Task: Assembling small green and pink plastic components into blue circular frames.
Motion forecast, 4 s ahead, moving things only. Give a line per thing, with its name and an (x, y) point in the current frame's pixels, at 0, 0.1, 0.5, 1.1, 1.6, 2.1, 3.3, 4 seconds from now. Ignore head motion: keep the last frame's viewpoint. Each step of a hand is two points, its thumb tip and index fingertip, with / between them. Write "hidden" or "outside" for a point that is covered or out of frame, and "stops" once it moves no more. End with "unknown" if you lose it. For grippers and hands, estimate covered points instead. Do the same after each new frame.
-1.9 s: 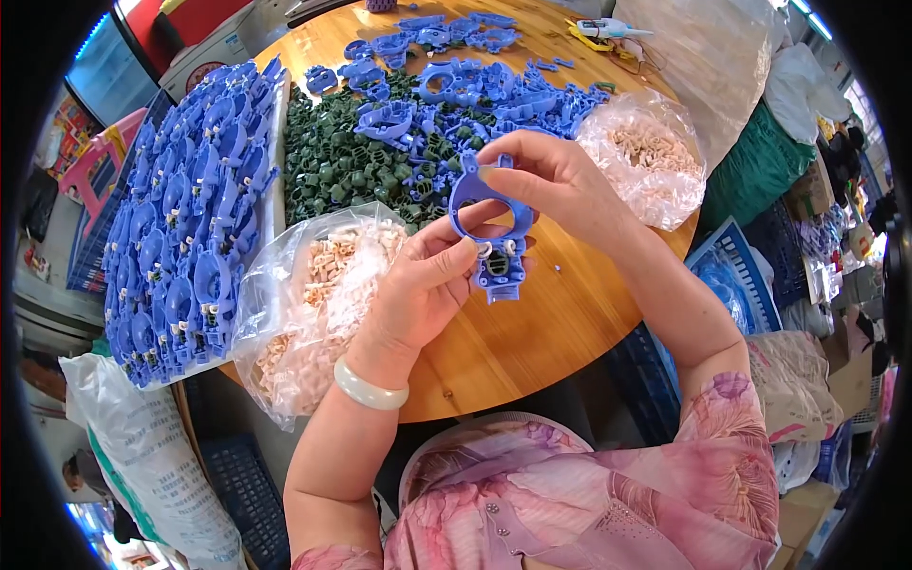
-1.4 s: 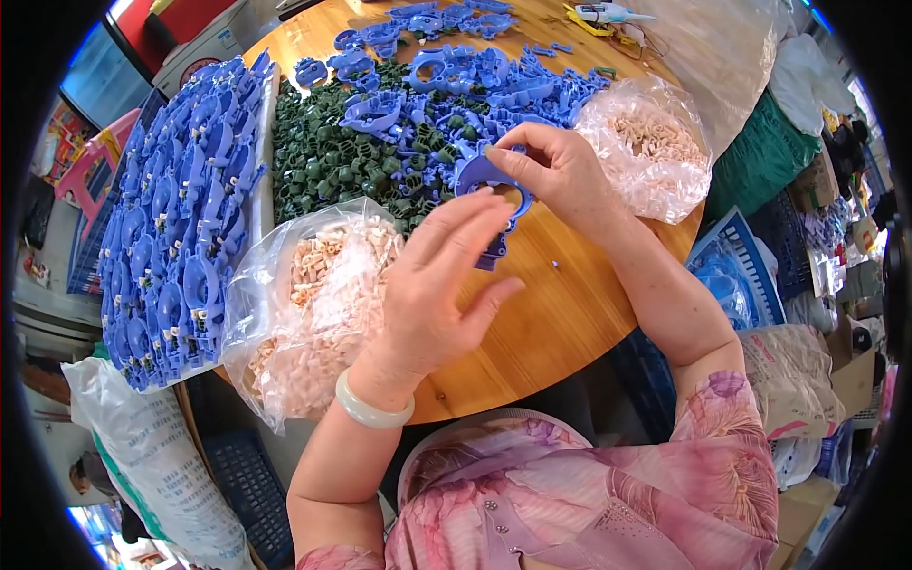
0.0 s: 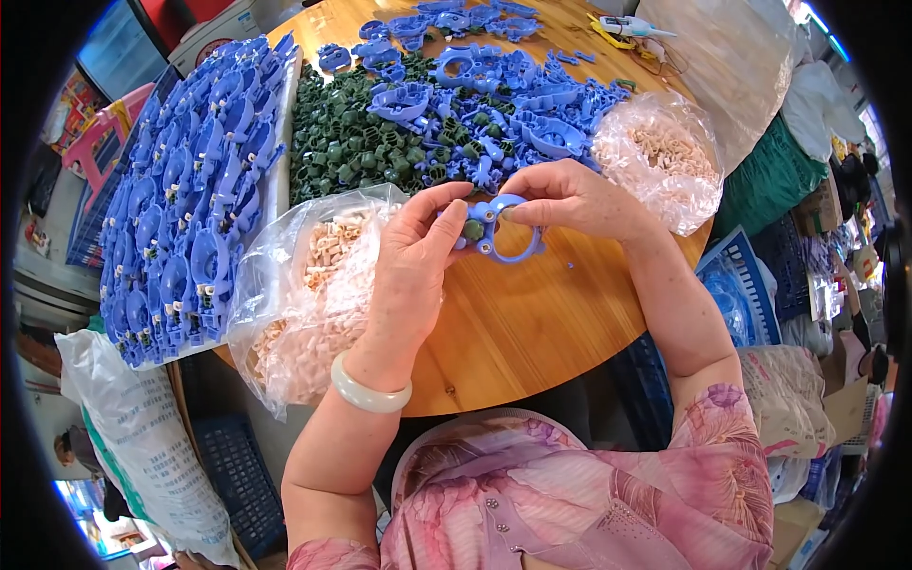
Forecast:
blue circular plastic frame: (502, 228) (503, 227) (515, 225) (511, 223) (486, 201) (493, 199) (514, 197) (474, 181)
left hand: (455, 202)/(470, 189) (461, 204)/(476, 190) (473, 211)/(487, 194) (464, 210)/(478, 189) (440, 196)/(455, 178) (446, 190)/(459, 175) (475, 180)/(482, 176) (428, 185)/(436, 164)
right hand: (510, 211)/(502, 216) (511, 208)/(503, 214) (516, 195)/(508, 203) (508, 189)/(505, 202) (521, 189)/(552, 203) (389, 550)/(402, 535) outside/(390, 564) (576, 188)/(576, 193)

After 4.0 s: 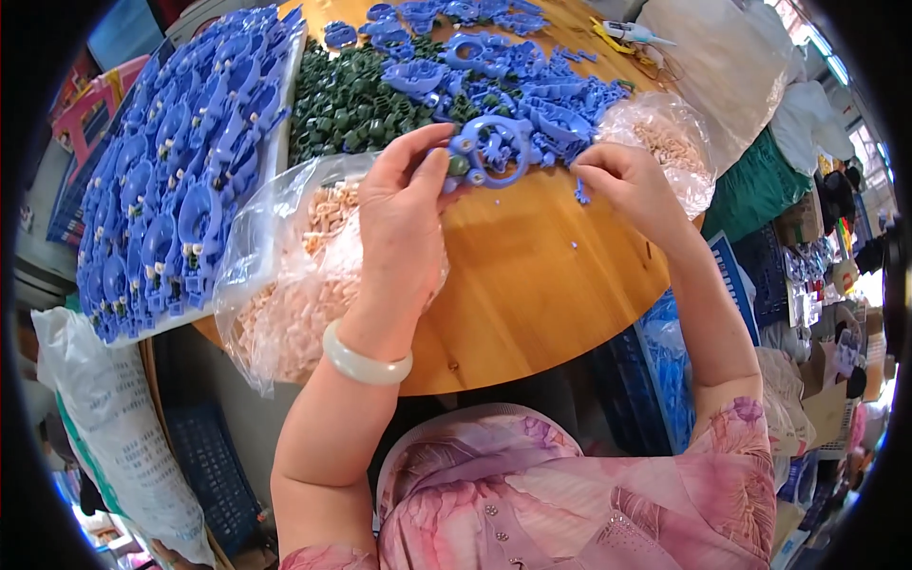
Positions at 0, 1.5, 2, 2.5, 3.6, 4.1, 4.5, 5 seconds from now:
blue circular plastic frame: (489, 151) (518, 194) (516, 202) (515, 204) (498, 179) (496, 171) stops
small blue plastic arm piece: (581, 182) (501, 165) (495, 179) (500, 182) (486, 154) (482, 148) stops
small blue plastic arm piece: hidden hidden hidden hidden (593, 183) (586, 195) (510, 196) (518, 191)
left hand: (443, 151)/(452, 132) (471, 172)/(482, 156) (472, 176)/(484, 160) (476, 179)/(482, 159) (452, 165)/(457, 147) (445, 159)/(456, 141) stops
right hand: (581, 170)/(579, 176) (526, 171)/(508, 152) (534, 189)/(508, 170) (521, 187)/(504, 167) (594, 197)/(592, 185) (592, 200)/(583, 184) (516, 209)/(508, 187) (522, 200)/(522, 176)

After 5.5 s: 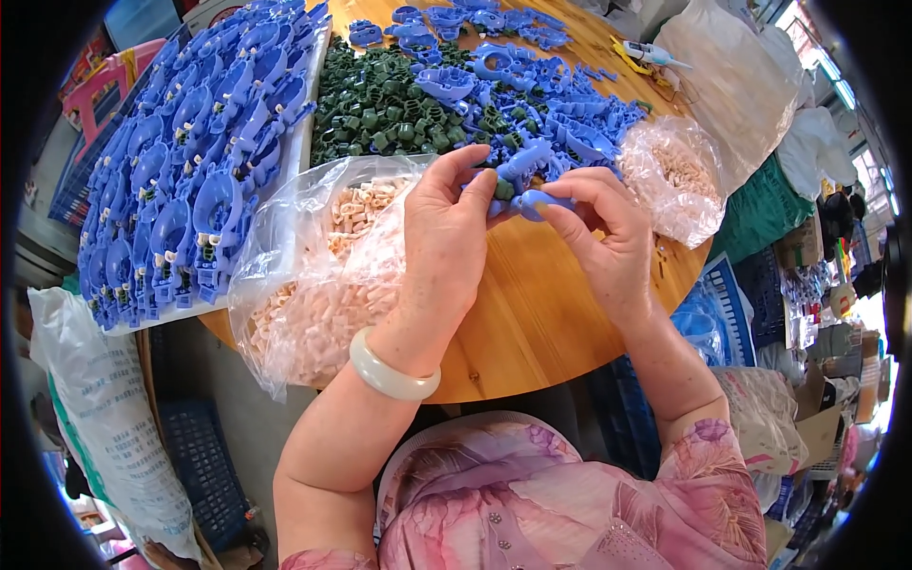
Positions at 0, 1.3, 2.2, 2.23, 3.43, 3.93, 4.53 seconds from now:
blue circular plastic frame: (526, 182) (536, 187) (546, 181) (549, 178) (132, 73) (131, 77) (150, 66)
small blue plastic arm piece: (523, 160) (532, 169) (553, 165) (558, 163) hidden hidden hidden
left hand: (488, 169)/(492, 151) (494, 176)/(493, 155) (514, 172)/(523, 140) (520, 173)/(529, 142) (131, 77)/(119, 74) (125, 85)/(111, 82) (133, 118)/(119, 116)
right hand: (544, 211)/(549, 192) (539, 227)/(536, 202) (581, 197)/(588, 150) (583, 198)/(591, 152) (570, 198)/(561, 182) (571, 203)/(566, 198) (568, 200)/(564, 198)

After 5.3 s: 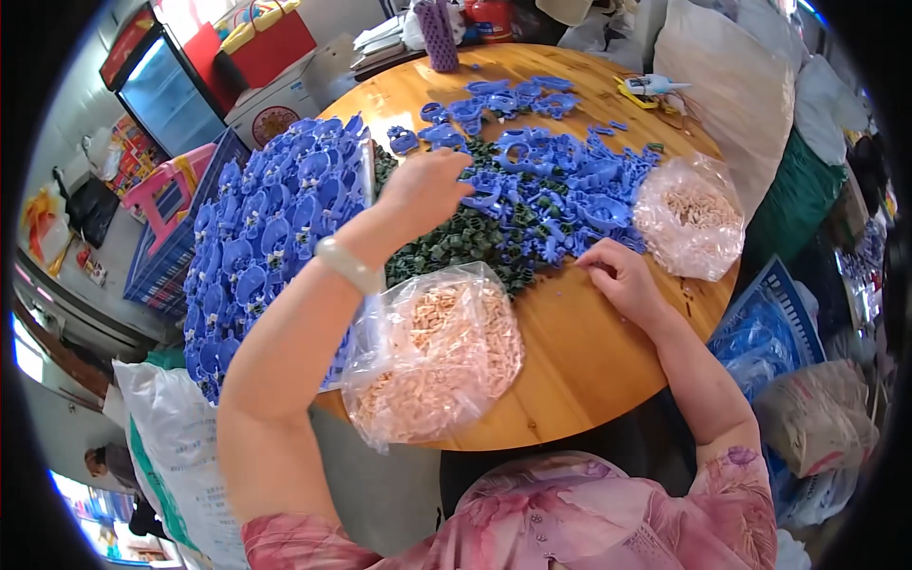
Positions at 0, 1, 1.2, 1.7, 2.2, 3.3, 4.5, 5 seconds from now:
blue circular plastic frame: (482, 185) (547, 265) (533, 279) (479, 265) (530, 274) (544, 275) stops
small dark green plastic part: hidden hidden hidden hidden (579, 306) (557, 305) stops
left hand: (468, 192)/(462, 170) (524, 279)/(521, 257) (517, 282)/(525, 263) (474, 275)/(475, 255) (533, 270)/(521, 240) (532, 294)/(528, 251) (539, 302)/(524, 251) (536, 297)/(534, 255)
right hand: (592, 271)/(585, 265) (583, 289)/(590, 272) (563, 322)/(566, 299) (520, 287)/(513, 280) (578, 300)/(573, 295) (571, 314)/(573, 303) (569, 325)/(561, 311) (571, 329)/(562, 314)

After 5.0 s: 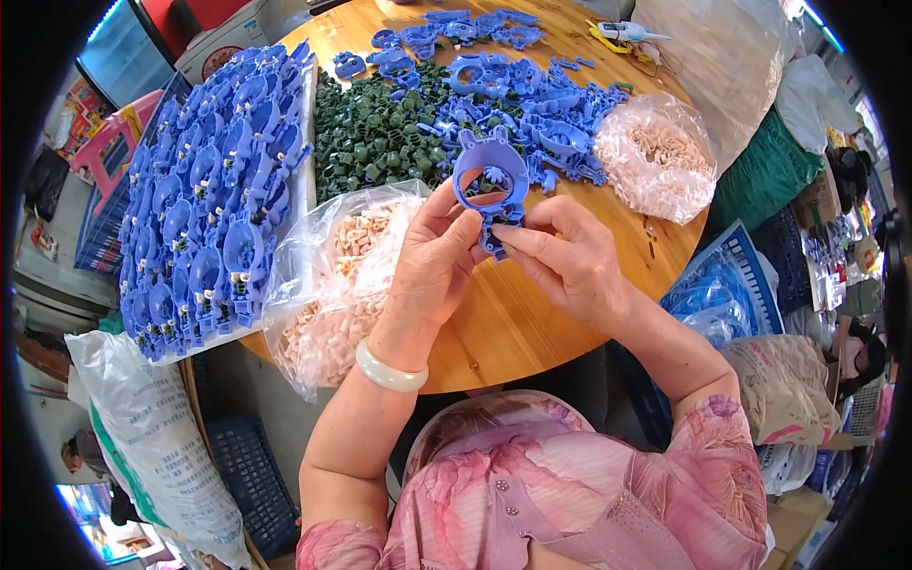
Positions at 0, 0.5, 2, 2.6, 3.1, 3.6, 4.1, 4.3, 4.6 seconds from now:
blue circular plastic frame: (492, 185) (508, 184) (494, 194) (499, 199) (500, 203) (501, 205) (499, 204) stops
left hand: (478, 211)/(478, 168) (474, 220)/(483, 205) (509, 239)/(489, 176) (520, 254)/(497, 179) (519, 254)/(493, 176) (520, 261)/(488, 175) (517, 258)/(484, 173) (518, 259)/(487, 177) (510, 249)/(488, 183)
right hand: (519, 252)/(508, 232) (386, 236)/(380, 235) (530, 227)/(518, 202) (528, 236)/(511, 214) (539, 240)/(536, 224) (529, 244)/(532, 238) (526, 244)/(533, 239) (526, 243)/(533, 236) (523, 239)/(525, 233)

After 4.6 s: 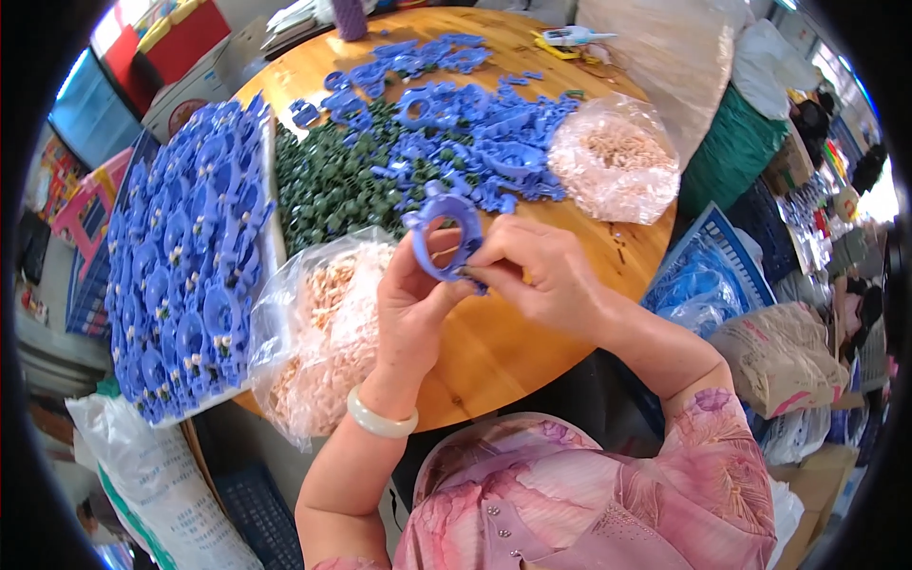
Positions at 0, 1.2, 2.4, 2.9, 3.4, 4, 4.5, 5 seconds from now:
blue circular plastic frame: (447, 238) (440, 234) (452, 239) (465, 245) stops
small dark green plastic part: hidden (464, 264) (481, 264) stops
small pale pink plastic piece: (463, 271) (449, 259) (469, 268) (478, 276) stops
left hand: (470, 283)/(440, 221) (444, 263)/(440, 223) (469, 279)/(446, 221) (487, 292)/(452, 215) stops
right hand: (481, 272)/(481, 266) (584, 157)/(582, 153) (508, 249)/(502, 239) (506, 257)/(493, 228) (496, 252)/(491, 217) (492, 250)/(497, 246) (489, 255)/(501, 255) (499, 262)/(502, 251)

